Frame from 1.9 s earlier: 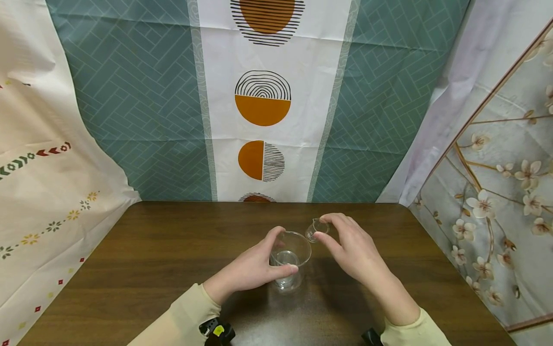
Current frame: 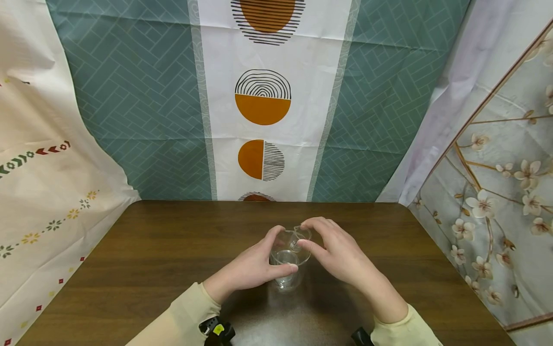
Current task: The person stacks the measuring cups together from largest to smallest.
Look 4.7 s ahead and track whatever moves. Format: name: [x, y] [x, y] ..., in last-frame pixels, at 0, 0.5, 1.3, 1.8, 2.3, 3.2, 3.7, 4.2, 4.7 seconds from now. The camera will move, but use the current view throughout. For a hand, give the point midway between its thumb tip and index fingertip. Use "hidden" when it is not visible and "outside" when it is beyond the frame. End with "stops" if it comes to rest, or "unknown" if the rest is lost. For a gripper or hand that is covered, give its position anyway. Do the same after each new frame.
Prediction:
small clear glass measuring cup: [298, 238] [297, 240] [294, 244] [293, 245] [292, 245] [289, 250] stops
right hand: [298, 237] [296, 238] [293, 242] [293, 243] [291, 245] [286, 249] stops

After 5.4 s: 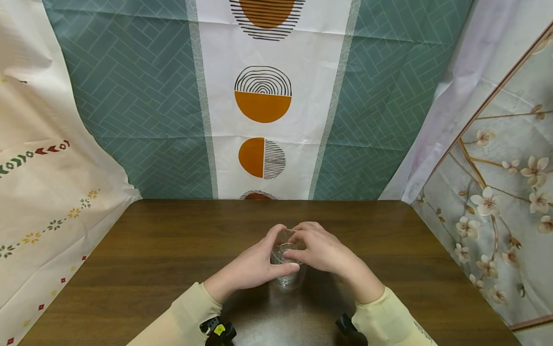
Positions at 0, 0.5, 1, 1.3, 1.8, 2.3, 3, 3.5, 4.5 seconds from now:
small clear glass measuring cup: [287, 253] [287, 253] [287, 254] [287, 253] [287, 253] [286, 255] [286, 256] [286, 257] [285, 268]

